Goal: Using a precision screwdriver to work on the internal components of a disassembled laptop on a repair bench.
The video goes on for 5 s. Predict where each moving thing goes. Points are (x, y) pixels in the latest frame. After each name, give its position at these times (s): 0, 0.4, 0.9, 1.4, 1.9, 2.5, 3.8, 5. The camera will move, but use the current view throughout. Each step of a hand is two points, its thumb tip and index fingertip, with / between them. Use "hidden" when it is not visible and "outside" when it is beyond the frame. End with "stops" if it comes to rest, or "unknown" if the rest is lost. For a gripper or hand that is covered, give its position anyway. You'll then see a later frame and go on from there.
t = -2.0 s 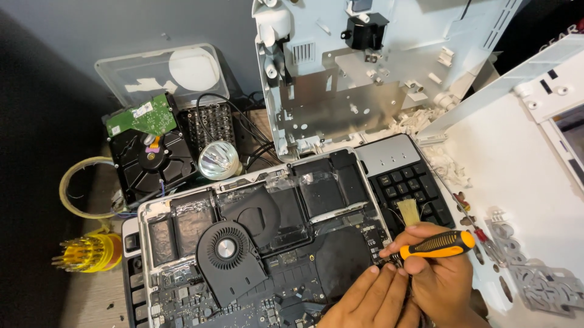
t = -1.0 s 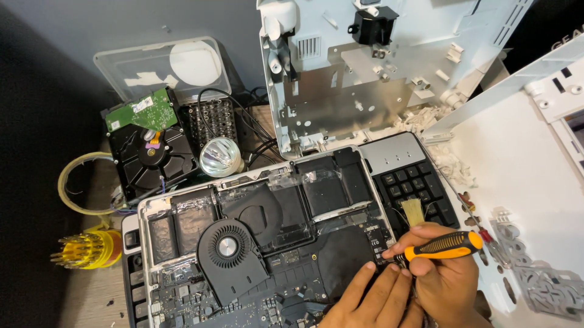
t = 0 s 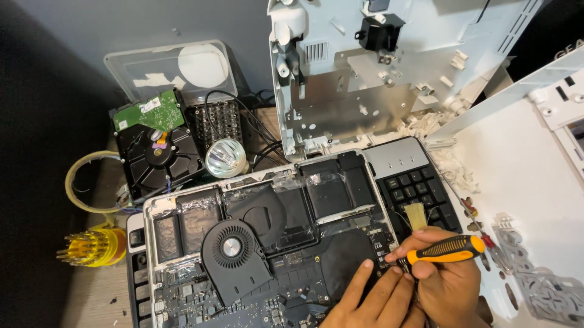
orange and black precision screwdriver: (443, 251) (441, 251) (441, 252) (443, 250) (440, 249) (460, 263) (439, 253) (441, 249)
left hand: (416, 297)/(419, 294) (418, 300)/(418, 299) (418, 304)/(415, 304) (420, 306)/(415, 307) (417, 307)/(417, 300) (421, 315)/(424, 301) (419, 312)/(416, 308) (420, 302)/(417, 302)
right hand: (420, 269)/(419, 236) (416, 267)/(417, 239) (418, 270)/(417, 238) (419, 269)/(419, 236) (415, 260)/(416, 243) (434, 277)/(433, 248) (416, 268)/(415, 243) (419, 269)/(417, 240)

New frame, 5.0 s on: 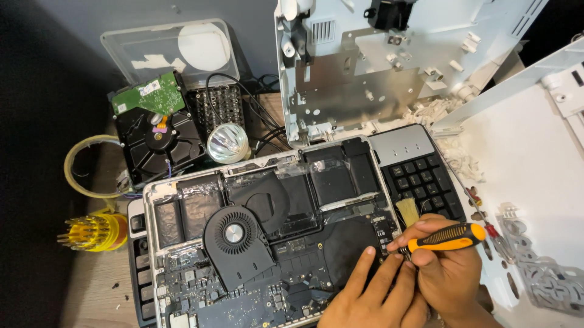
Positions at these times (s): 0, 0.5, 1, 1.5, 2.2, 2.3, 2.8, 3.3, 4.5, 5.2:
orange and black precision screwdriver: (443, 239) (445, 246) (448, 246) (450, 244) (458, 244) (457, 244) (448, 246) (449, 255) (440, 247) (438, 248)
left hand: (422, 291)/(419, 291) (427, 285)/(422, 279) (426, 295)/(417, 289) (429, 296)/(418, 289) (427, 318)/(421, 306) (426, 318)/(426, 305) (431, 309)/(424, 297) (425, 284)/(416, 268) (431, 292)/(423, 280) (426, 300)/(418, 296)
right hand: (421, 258)/(419, 230) (423, 264)/(420, 232) (425, 265)/(425, 231) (425, 262)/(426, 231) (434, 259)/(435, 226) (434, 261)/(432, 226) (424, 264)/(426, 228) (424, 265)/(424, 233) (411, 255)/(416, 236) (402, 249)/(414, 243)

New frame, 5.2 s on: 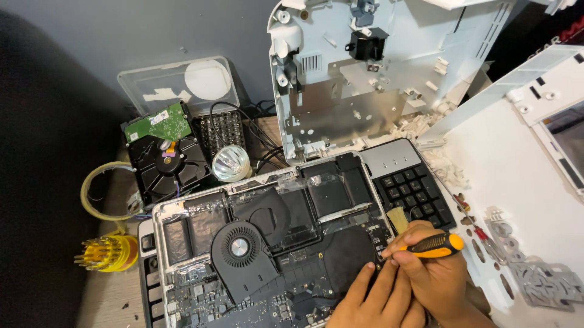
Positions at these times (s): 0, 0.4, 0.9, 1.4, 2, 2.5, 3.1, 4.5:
orange and black precision screwdriver: (431, 247) (444, 240) (436, 244) (436, 243) (436, 246) (439, 238) (438, 240) (435, 242)
right hand: (397, 250)/(408, 243) (423, 252)/(423, 230) (414, 260)/(412, 236) (409, 251)/(412, 238) (411, 256)/(411, 239) (418, 253)/(415, 231) (418, 256)/(413, 231) (416, 261)/(413, 234)

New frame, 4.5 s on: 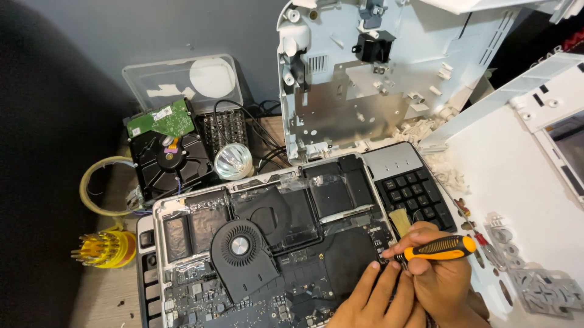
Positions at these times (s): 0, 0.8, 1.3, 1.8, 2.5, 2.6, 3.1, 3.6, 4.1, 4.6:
left hand: (427, 299)/(417, 291) (428, 298)/(423, 281) (423, 296)/(416, 274) (424, 283)/(414, 272) (416, 284)/(414, 279) (421, 292)/(412, 289) (420, 292)/(414, 291) (423, 300)/(414, 295) (421, 290)/(419, 286) (416, 285)/(419, 285)

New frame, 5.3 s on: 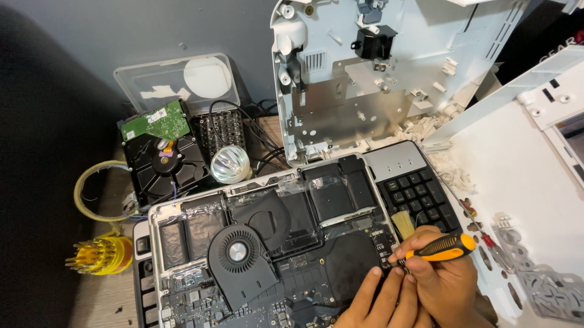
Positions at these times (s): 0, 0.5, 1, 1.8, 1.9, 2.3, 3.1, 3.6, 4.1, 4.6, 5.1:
left hand: (429, 301)/(420, 291) (430, 302)/(421, 295) (433, 306)/(426, 293) (430, 305)/(421, 304) (429, 305)/(421, 300) (427, 300)/(420, 295) (425, 296)/(418, 297) (430, 301)/(420, 300) (427, 307)/(419, 295) (426, 305)/(418, 300) (424, 314)/(420, 307)
right hand: (414, 260)/(412, 247) (415, 260)/(411, 248) (405, 252)/(410, 248) (421, 264)/(417, 245) (420, 265)/(416, 246) (418, 270)/(415, 250) (421, 272)/(417, 247) (421, 274)/(416, 247) (419, 270)/(416, 246) (417, 275)/(413, 247) (406, 251)/(407, 253)

